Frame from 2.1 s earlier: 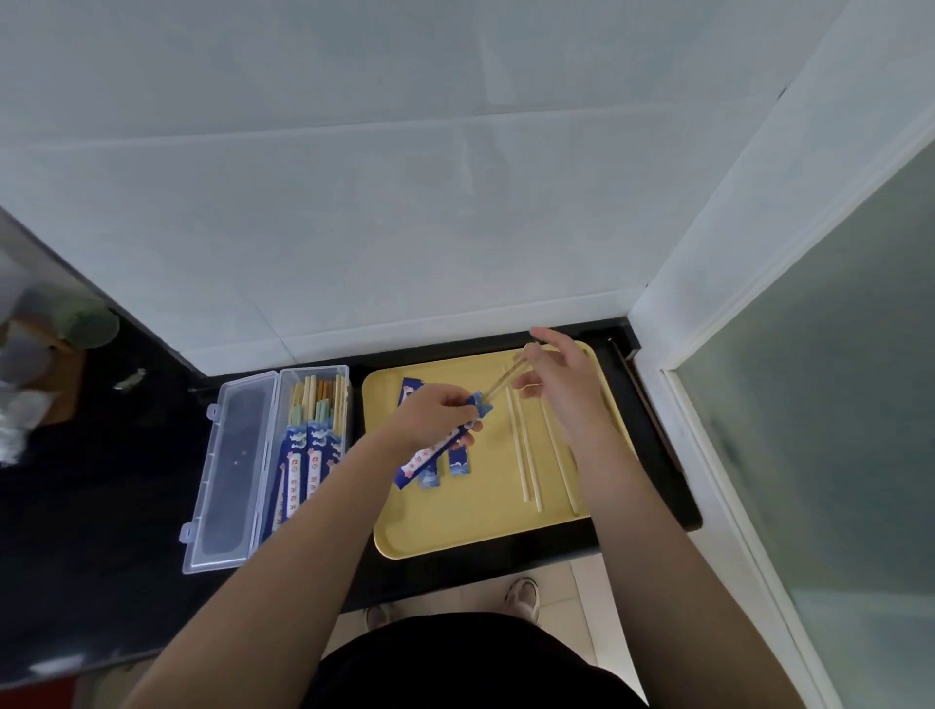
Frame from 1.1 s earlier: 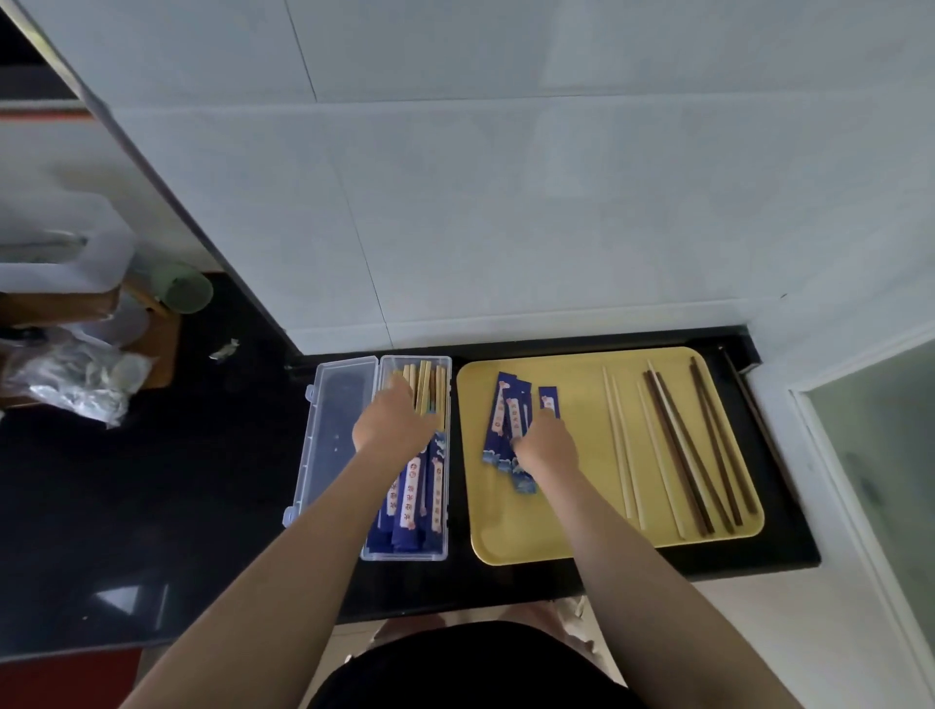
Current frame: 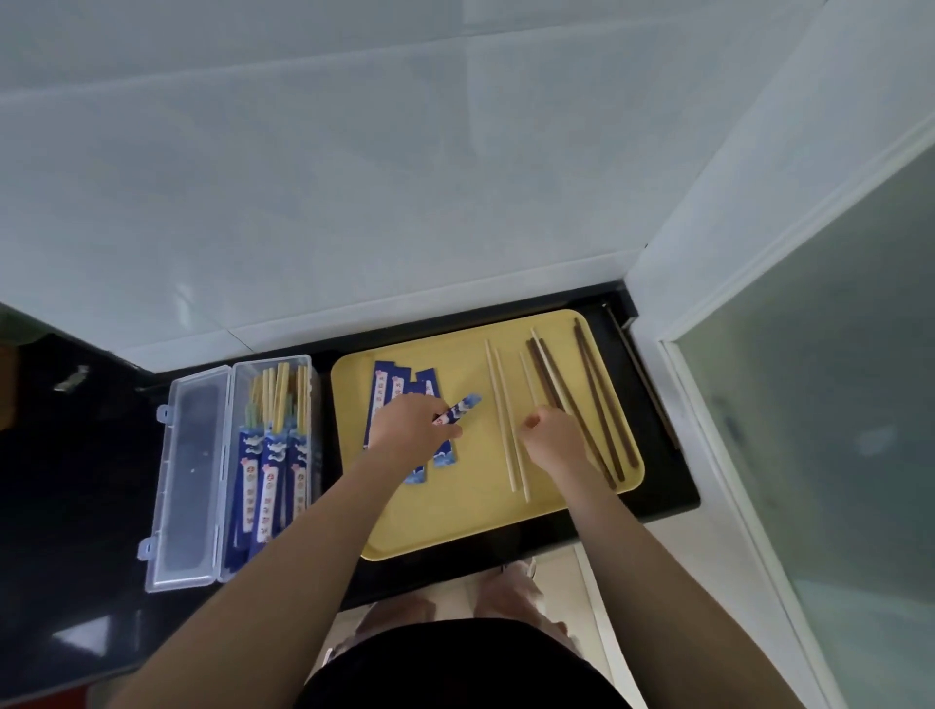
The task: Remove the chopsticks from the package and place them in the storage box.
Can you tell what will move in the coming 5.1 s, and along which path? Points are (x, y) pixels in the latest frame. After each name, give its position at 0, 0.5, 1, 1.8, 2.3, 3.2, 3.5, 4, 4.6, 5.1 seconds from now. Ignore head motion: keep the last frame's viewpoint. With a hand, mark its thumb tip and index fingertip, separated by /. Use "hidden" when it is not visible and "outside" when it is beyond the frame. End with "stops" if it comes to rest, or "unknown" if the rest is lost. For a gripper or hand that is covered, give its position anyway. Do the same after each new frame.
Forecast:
blue paper chopstick sleeve: (443, 420) (434, 437) (441, 426) (452, 451) (443, 464) (465, 430) (493, 432) (436, 467) (424, 464) (389, 464)
pale bamboo chopstick: (513, 424) (519, 408) (547, 349) (497, 377) (472, 395) (434, 359) (461, 354) (479, 404) (464, 388) (433, 379)
pale bamboo chopstick: (500, 415) (500, 415) (500, 415) (500, 415) (500, 415) (476, 400) (508, 381) (553, 343) (476, 383) (441, 378)
left hand: (456, 421)/(443, 422) (461, 413)/(450, 406) (470, 425)/(453, 432) (484, 403)/(479, 420) (470, 420)/(472, 431) (453, 387)/(460, 390) (479, 387)/(491, 388) (453, 428)/(466, 448) (445, 413)/(454, 432) (417, 407)/(428, 423)
right hand: (526, 423)/(526, 427) (514, 409)/(518, 395) (566, 331)/(552, 337) (495, 378)/(496, 374) (519, 399)/(517, 390) (533, 403)/(528, 402) (528, 382)/(519, 378) (580, 322)/(562, 329) (479, 378)/(481, 371) (469, 348)/(465, 312)

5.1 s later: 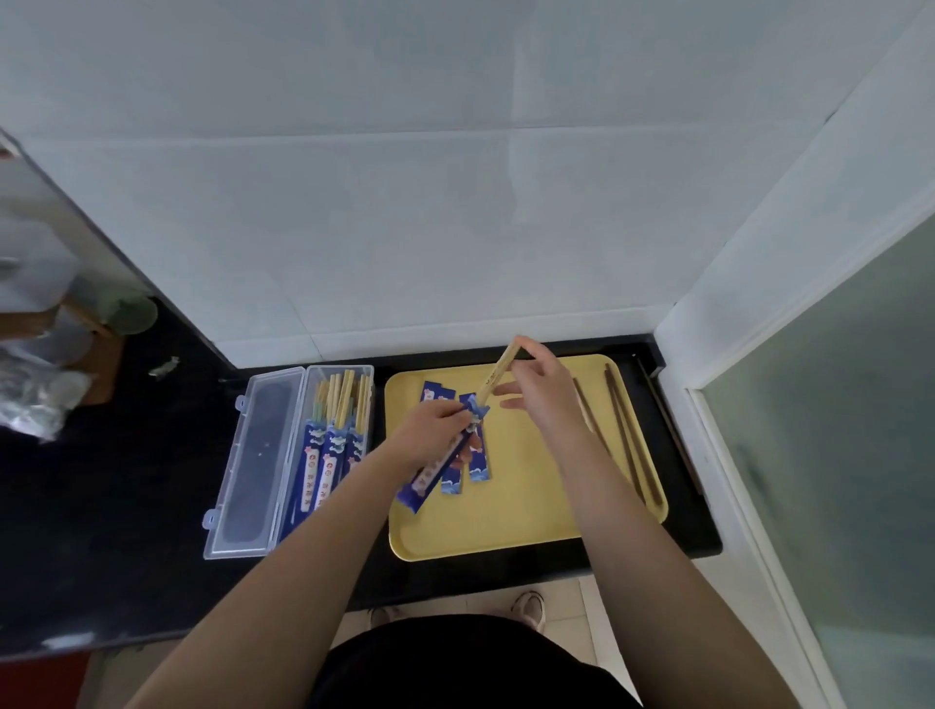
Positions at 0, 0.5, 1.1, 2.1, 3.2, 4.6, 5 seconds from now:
blue paper chopstick sleeve: (441, 456) (338, 482) (323, 495) (326, 485) stops
blue paper chopstick sleeve: (476, 446) (476, 446) (476, 446) (473, 433) (522, 447) (488, 450) (495, 460)
pale bamboo chopstick: (481, 393) (340, 412) hidden hidden hidden hidden hidden
pale bamboo chopstick: (486, 395) (345, 412) hidden hidden hidden hidden hidden
pale bamboo chopstick: (576, 472) (576, 472) (576, 472) (576, 472) (562, 469) (594, 381) (614, 366)
left hand: (468, 412)/(475, 428) (345, 436)/(339, 439) (348, 439)/(343, 437) (444, 458)/(445, 438) (538, 415)/(538, 422) (501, 414)/(517, 429) (514, 418)/(527, 457)
right hand: (516, 368)/(515, 338) (354, 453)/(359, 448) (356, 441)/(365, 409) (471, 471)/(480, 459) (553, 449)/(557, 455) (605, 370)/(595, 369) (632, 355)/(622, 350)

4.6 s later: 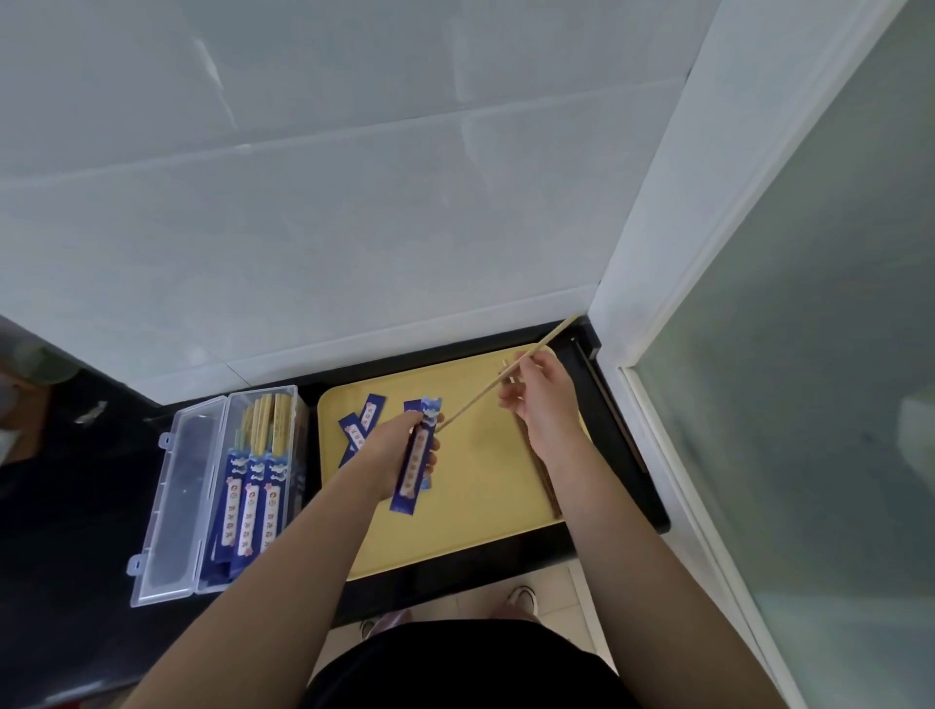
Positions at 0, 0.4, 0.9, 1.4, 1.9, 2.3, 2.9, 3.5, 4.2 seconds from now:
blue paper chopstick sleeve: (416, 456) (420, 466) (433, 458) (446, 464) (458, 461) (462, 462) (468, 466) (463, 421) (423, 448)
pale bamboo chopstick: (507, 373) (525, 355) (473, 396) (487, 406) (495, 402) (496, 404) (471, 414) (437, 365) (453, 387)
pale bamboo chopstick: (535, 430) (535, 430) (535, 430) (535, 430) (535, 430) (535, 430) (525, 416) (461, 391) (523, 352)
left hand: (424, 418)/(444, 431) (436, 421)/(450, 459) (457, 416)/(466, 435) (473, 429)/(479, 448) (485, 426)/(492, 445) (484, 422)/(495, 443) (475, 431)/(484, 437) (454, 387)/(459, 391) (442, 414)/(455, 419)
right hand: (520, 360)/(511, 360) (543, 341)/(535, 337) (483, 391)/(483, 389) (523, 361)/(513, 360) (524, 355)/(520, 358) (525, 358)/(516, 357) (532, 441)/(532, 447) (524, 402)/(518, 400) (546, 317)/(543, 330)

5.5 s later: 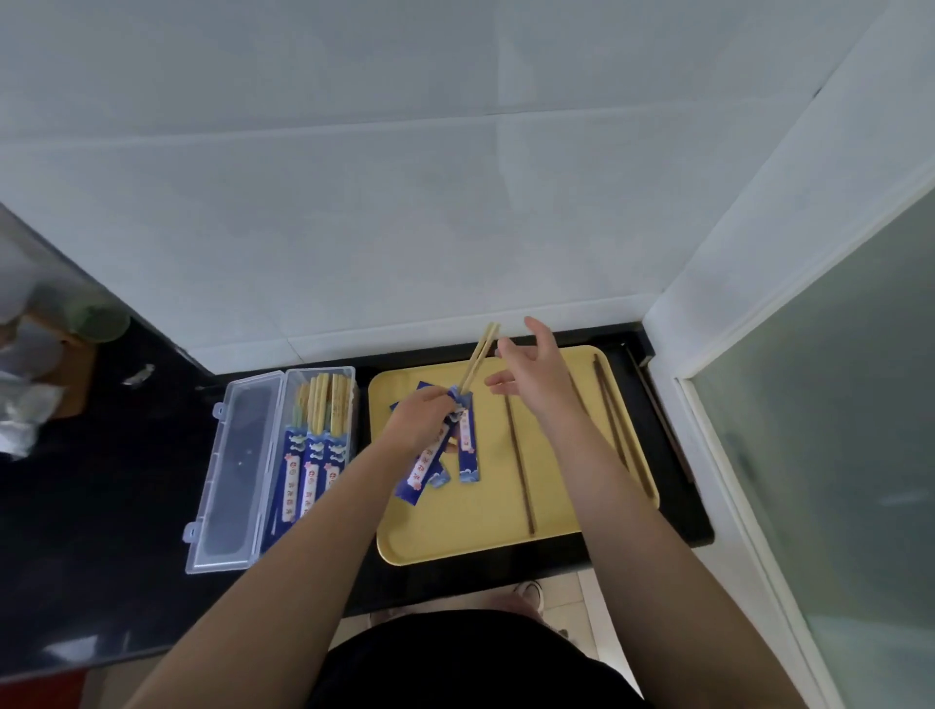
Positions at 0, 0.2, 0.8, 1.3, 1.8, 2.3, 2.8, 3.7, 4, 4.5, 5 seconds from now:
blue paper chopstick sleeve: (430, 450) (366, 458) (300, 503) (296, 499) stops
blue paper chopstick sleeve: (435, 471) (435, 471) (401, 430) (428, 438) (475, 431) (463, 463) (487, 448) (501, 471) (511, 478) (538, 459) (527, 464)
pale bamboo chopstick: (466, 379) (383, 389) (315, 427) hidden hidden hidden hidden hidden hidden hidden hidden
pale bamboo chopstick: (472, 380) (385, 390) (308, 427) hidden hidden hidden hidden hidden hidden hidden hidden
dark brown wooden chopstick: (520, 462) (520, 462) (520, 462) (520, 462) (520, 462) (523, 447) (569, 388) (632, 355) (623, 361) (582, 404) (564, 410)
left hand: (451, 401)/(463, 410) (381, 402)/(389, 413) (319, 460)/(316, 430) (355, 405)/(357, 397) (487, 433)/(473, 430) (476, 420)/(491, 450) (487, 398)/(496, 442) (528, 448)/(529, 432) (563, 450)/(539, 463) (571, 425)/(570, 420) (551, 423)/(555, 429)
right hand: (504, 341)/(517, 322) (431, 389)/(431, 387) (387, 428)/(397, 418) (445, 456)/(450, 452) (500, 407)/(499, 414) (519, 470)/(525, 466) (556, 394)/(556, 384) (645, 327)/(620, 351) (635, 337)/(609, 355) (584, 385)/(574, 390) (586, 384)/(578, 396)

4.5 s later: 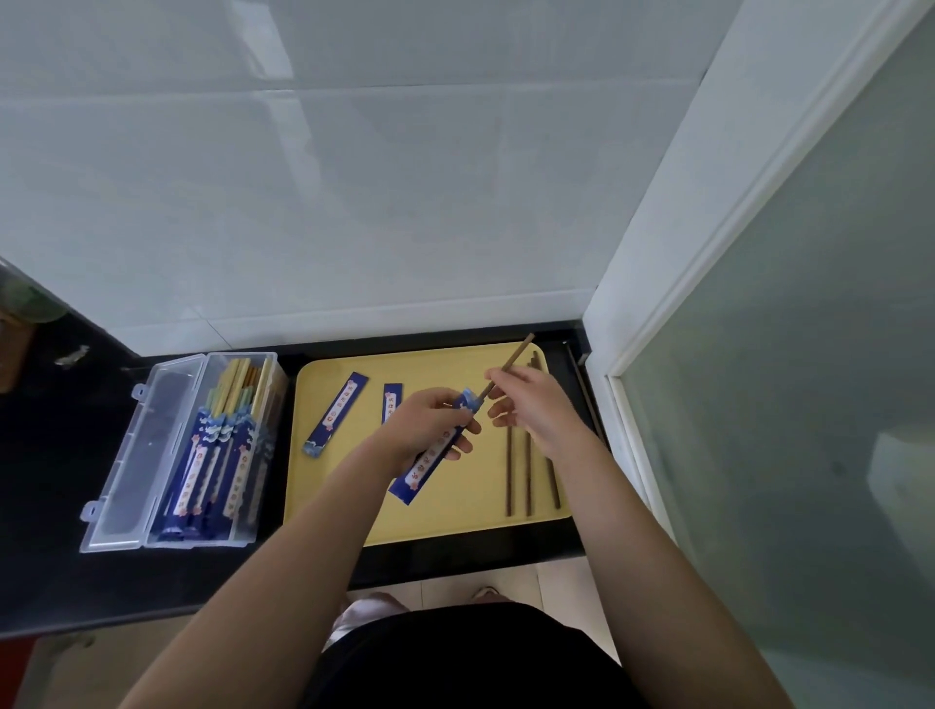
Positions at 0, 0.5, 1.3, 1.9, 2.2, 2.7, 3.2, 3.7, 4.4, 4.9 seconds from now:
blue paper chopstick sleeve: (434, 447) (427, 452) (412, 453) (421, 455) (423, 453) (425, 460) (421, 441) (257, 459) (202, 479) (213, 476)
dark brown wooden chopstick: (484, 393) (473, 400) (434, 392) (466, 406) (471, 408) (468, 409) (463, 379) (294, 382) (234, 409) hidden
dark brown wooden chopstick: (510, 456) (510, 456) (504, 387) (533, 336) (542, 340) (479, 392) (459, 377) (298, 383) (239, 409) hidden
left hand: (472, 414)/(476, 410) (459, 413)/(464, 420) (427, 411)/(429, 411) (438, 412)/(454, 429) (444, 414)/(456, 435) (446, 416)/(458, 436) (445, 389)/(458, 402) (292, 392)/(296, 384) (228, 442)/(230, 411) (297, 396)/(301, 398)
right hand: (490, 374)/(484, 380) (500, 375)/(496, 389) (500, 396)/(491, 385) (563, 308)/(538, 324) (575, 309)/(550, 325) (530, 333)/(556, 309) (513, 333)/(504, 308) (341, 384)/(348, 372) (214, 466)/(242, 407) (372, 443)/(407, 434)

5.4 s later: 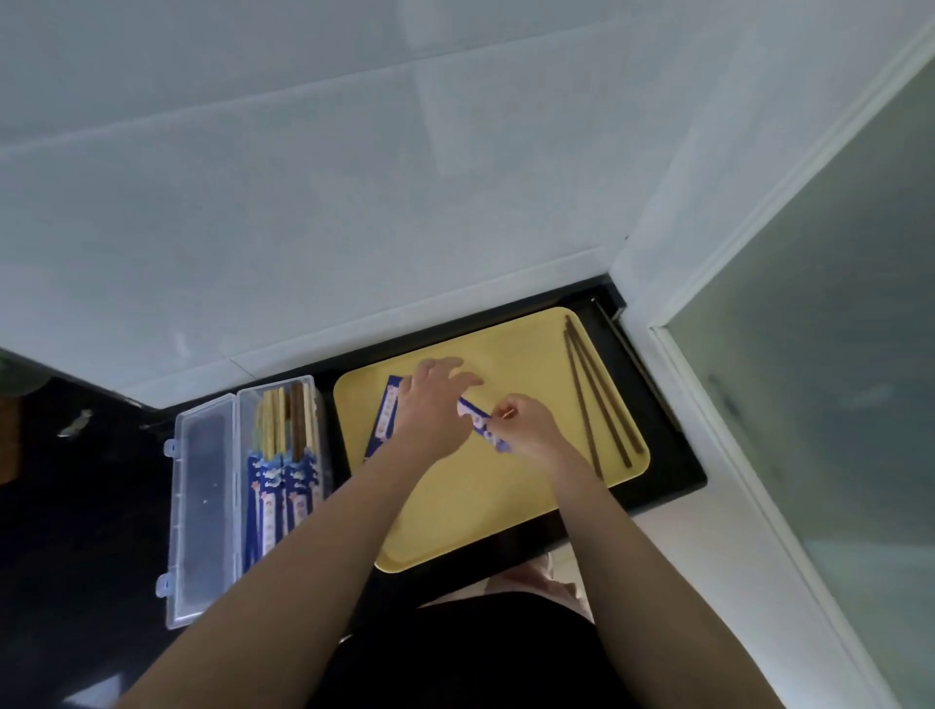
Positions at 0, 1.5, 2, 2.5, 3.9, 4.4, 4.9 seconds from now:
blue paper chopstick sleeve: (476, 420) (492, 411) (510, 437) (517, 451) (536, 441) (521, 437) (523, 438)
dark brown wooden chopstick: (583, 405) (579, 316) (542, 356) (532, 390) (512, 378) (534, 399) (542, 398)
dark brown wooden chopstick: (599, 396) hidden hidden (597, 386) (544, 389) (597, 332) (573, 352)
left hand: (466, 413)/(479, 382) (510, 411)/(499, 426) (538, 405)/(523, 418) (534, 397)/(537, 406) (526, 390)/(532, 391) (513, 417)/(533, 427) (524, 410)/(544, 423)
right hand: (484, 425)/(493, 428) (578, 307)/(565, 325) (539, 362)/(531, 380) (607, 416)/(598, 419) (567, 382)/(558, 381) (625, 304)/(605, 318) (585, 328)/(576, 341)

